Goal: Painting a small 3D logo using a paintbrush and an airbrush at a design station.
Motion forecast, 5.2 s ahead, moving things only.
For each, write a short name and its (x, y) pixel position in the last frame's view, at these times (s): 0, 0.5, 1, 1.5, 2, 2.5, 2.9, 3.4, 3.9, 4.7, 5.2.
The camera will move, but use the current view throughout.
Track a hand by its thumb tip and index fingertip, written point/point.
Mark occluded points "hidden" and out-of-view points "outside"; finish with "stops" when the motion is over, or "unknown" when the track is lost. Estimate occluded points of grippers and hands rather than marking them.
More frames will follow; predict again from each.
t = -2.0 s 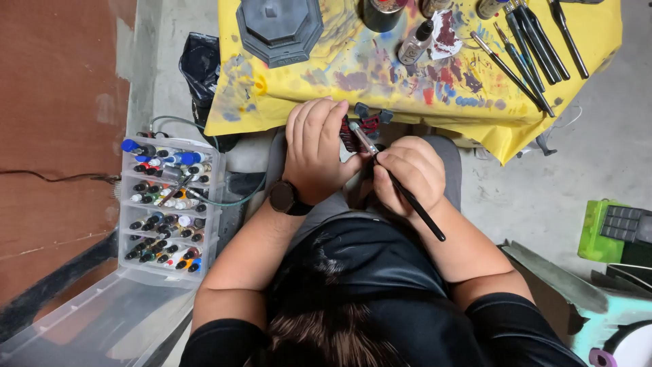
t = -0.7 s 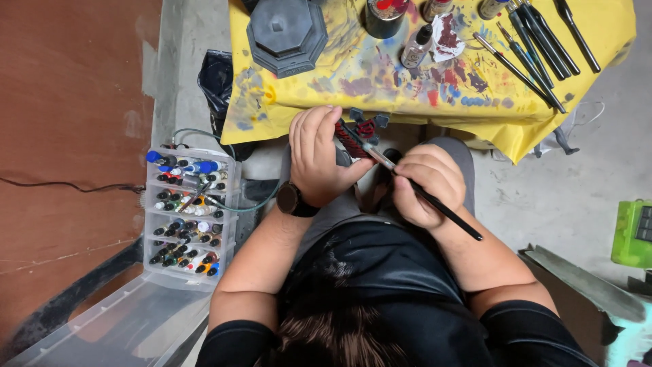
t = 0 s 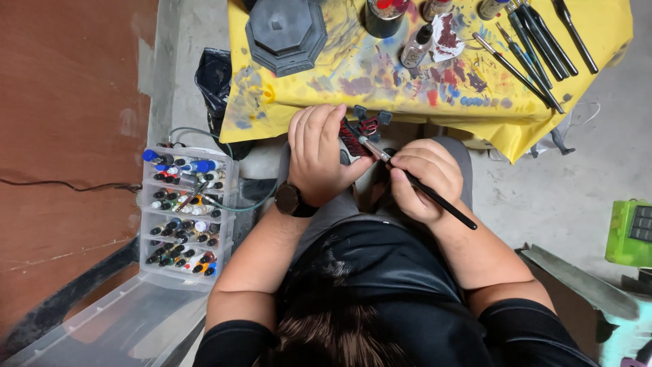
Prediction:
black and red 3D logo: (361, 133) (357, 129) (366, 134) (368, 132) (361, 131) (359, 132) (372, 150) (374, 157) (363, 144) stops
black-handled paintbrush with pale round tip: (418, 183) (443, 175) (427, 123) (438, 122) (425, 127) (416, 137) (426, 138) (424, 136) (467, 142) (453, 147) (465, 137)
left hand: (374, 141)/(341, 106) (378, 141)/(336, 105) (377, 138)/(350, 108) (382, 145)/(349, 108) (383, 147)/(340, 106) (386, 158)/(334, 110) (349, 152)/(352, 138) (354, 154)/(362, 142) (342, 145)/(347, 136) stops
right hand: (395, 171)/(392, 164) (422, 165)/(416, 154) (373, 132)/(407, 114) (387, 132)/(418, 115) (387, 135)/(409, 122) (388, 133)/(406, 127) (391, 145)/(409, 135) (391, 144)/(405, 135) (451, 133)/(435, 113) (427, 137)/(423, 139) (440, 128)/(436, 132)

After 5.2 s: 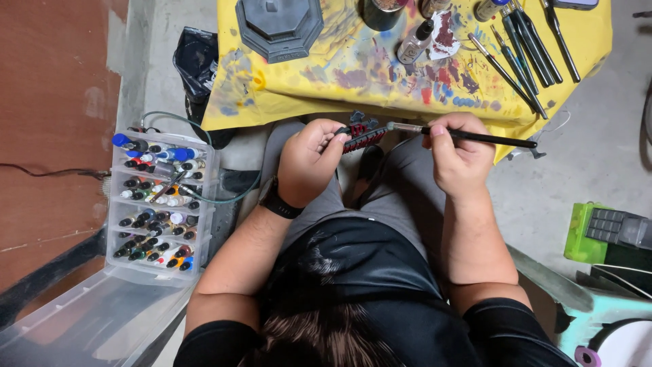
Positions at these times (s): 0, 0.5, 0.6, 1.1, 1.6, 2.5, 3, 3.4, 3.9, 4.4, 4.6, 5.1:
black and red 3D logo: (362, 134) (361, 132) (360, 130) (361, 121) (369, 121) (356, 115) (354, 112) (353, 113) (350, 111) (348, 109) (347, 109) (346, 126)
black-handled paintbrush with pale round tip: (461, 135) (474, 132) (460, 134) (438, 164) (398, 163) (382, 193) (367, 189) (365, 188) (363, 189) (368, 193) (367, 190) (462, 165)
left hand: (339, 134)/(343, 128) (338, 132)/(343, 126) (339, 132)/(343, 125) (340, 125)/(342, 120) (349, 127)/(348, 118) (338, 119)/(339, 114) (340, 121)/(338, 120) (337, 120)/(335, 119) (334, 118)/(331, 117) (331, 117)/(329, 116) (329, 117)/(328, 116) (323, 124)/(321, 120)
right hand: (438, 124)/(432, 128) (449, 118)/(443, 122) (437, 122)/(432, 126) (416, 152)/(416, 149) (376, 152)/(378, 148) (363, 183)/(362, 178) (348, 177)/(352, 171) (349, 173)/(351, 170) (347, 178)/(350, 174) (350, 184)/(352, 178) (351, 179)/(352, 175) (443, 153)/(438, 148)

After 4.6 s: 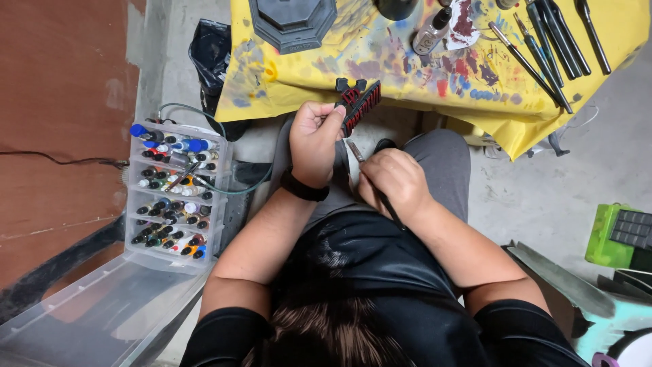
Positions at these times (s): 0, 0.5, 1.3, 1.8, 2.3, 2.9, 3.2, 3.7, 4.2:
black and red 3D logo: (358, 102) (356, 120) (358, 120) (357, 115) (358, 107) (360, 108) (362, 108) (361, 109) (377, 130)
black-handled paintbrush with pale round tip: (375, 185) (474, 161) (460, 158) (455, 163) (432, 163) (415, 161) (419, 162) (398, 179) (461, 151)
left hand: (339, 111)/(338, 109) (333, 117)/(331, 113) (335, 118)/(333, 115) (335, 114)/(332, 113) (336, 113)/(331, 112) (337, 115)/(333, 114) (339, 115)/(334, 114) (339, 116)/(335, 114) (356, 132)/(354, 125)
right hand: (359, 173)/(360, 169) (453, 149)/(449, 143) (437, 145)/(433, 142) (433, 150)/(430, 145) (417, 152)/(420, 144) (403, 154)/(404, 146) (408, 153)/(408, 145) (381, 170)/(382, 162) (451, 151)/(445, 139)

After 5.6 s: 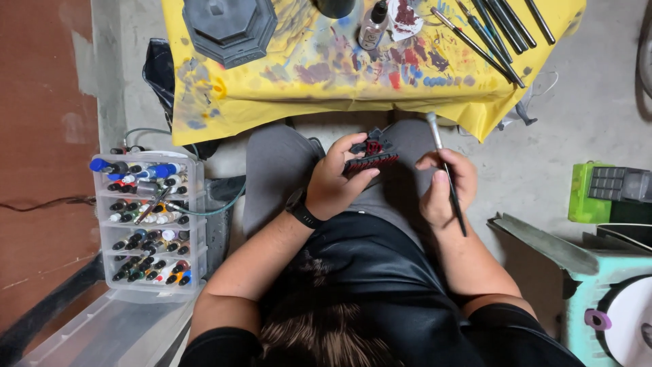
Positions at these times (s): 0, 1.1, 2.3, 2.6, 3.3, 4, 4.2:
black and red 3D logo: (372, 155) (361, 143) (355, 148) (356, 149) (358, 145) stops
black-handled paintbrush with pale round tip: (447, 174) (381, 197) (433, 170) (429, 162) (440, 154) (449, 156) (448, 156)
left hand: (376, 170)/(362, 133) (367, 156)/(347, 128) (365, 157)/(345, 133) (367, 159)/(349, 132) (369, 157)/(349, 130) (364, 157)/(349, 128) (363, 157)/(349, 128)
right hand: (442, 172)/(443, 152) (365, 189)/(365, 178) (415, 158)/(410, 153) (410, 147)/(408, 145) (423, 141)/(419, 144) (432, 143)/(427, 144) (432, 144)/(428, 144)

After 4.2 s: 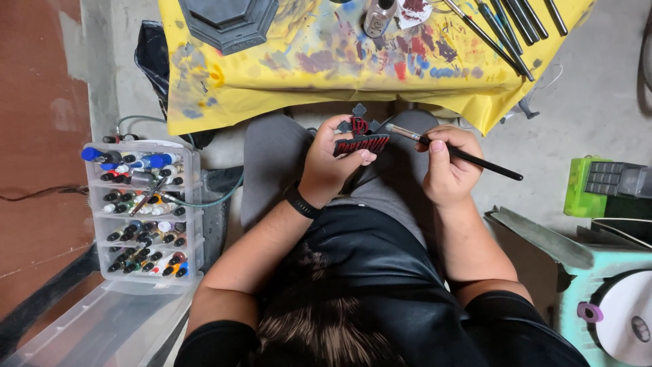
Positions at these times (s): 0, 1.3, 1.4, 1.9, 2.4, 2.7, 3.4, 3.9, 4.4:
black-handled paintbrush with pale round tip: (454, 152) (439, 164) (443, 164) (444, 155) (445, 155) (449, 169) (414, 185) (454, 154) (443, 165)
left hand: (366, 151)/(352, 121) (366, 153)/(356, 124) (368, 153)/(357, 125) (358, 142)/(347, 120) (353, 141)/(349, 125) (331, 137)/(348, 122) (327, 135)/(345, 122) (329, 136)/(345, 125) (337, 134)/(344, 124)
right hand: (438, 139)/(433, 139) (420, 153)/(419, 148) (424, 152)/(423, 148) (427, 145)/(425, 141) (425, 146)/(421, 142) (426, 156)/(422, 154) (395, 175)/(389, 168) (430, 145)/(427, 143) (415, 154)/(415, 151)

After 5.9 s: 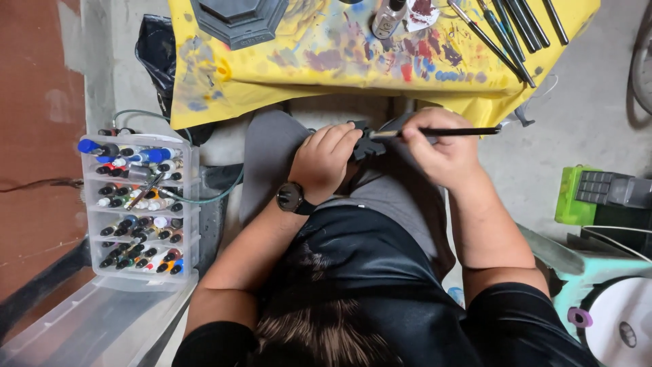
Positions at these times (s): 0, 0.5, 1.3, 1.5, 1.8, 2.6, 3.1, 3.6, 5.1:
black and red 3D logo: (366, 144) (366, 141) (366, 144) (368, 144) (368, 147) (369, 152) (360, 148) (364, 159) (361, 155)
black-handled paintbrush with pale round tip: (433, 133) (434, 136) (428, 134) (443, 131) (452, 125) (450, 127) (460, 127) (449, 109) (456, 130)
left hand: (347, 139)/(359, 130) (349, 137)/(360, 131) (354, 140)/(362, 134) (352, 141)/(361, 133) (355, 142)/(362, 136) (360, 143)/(361, 138) (366, 151)/(367, 140) (367, 169)/(369, 148) (366, 171)/(368, 152)
right hand: (406, 126)/(406, 135) (397, 135)/(403, 143) (394, 136)/(403, 144) (408, 131)/(413, 141) (420, 126)/(421, 139) (415, 126)/(415, 139) (433, 129)/(432, 121) (424, 115)/(422, 118) (432, 139)/(426, 134)

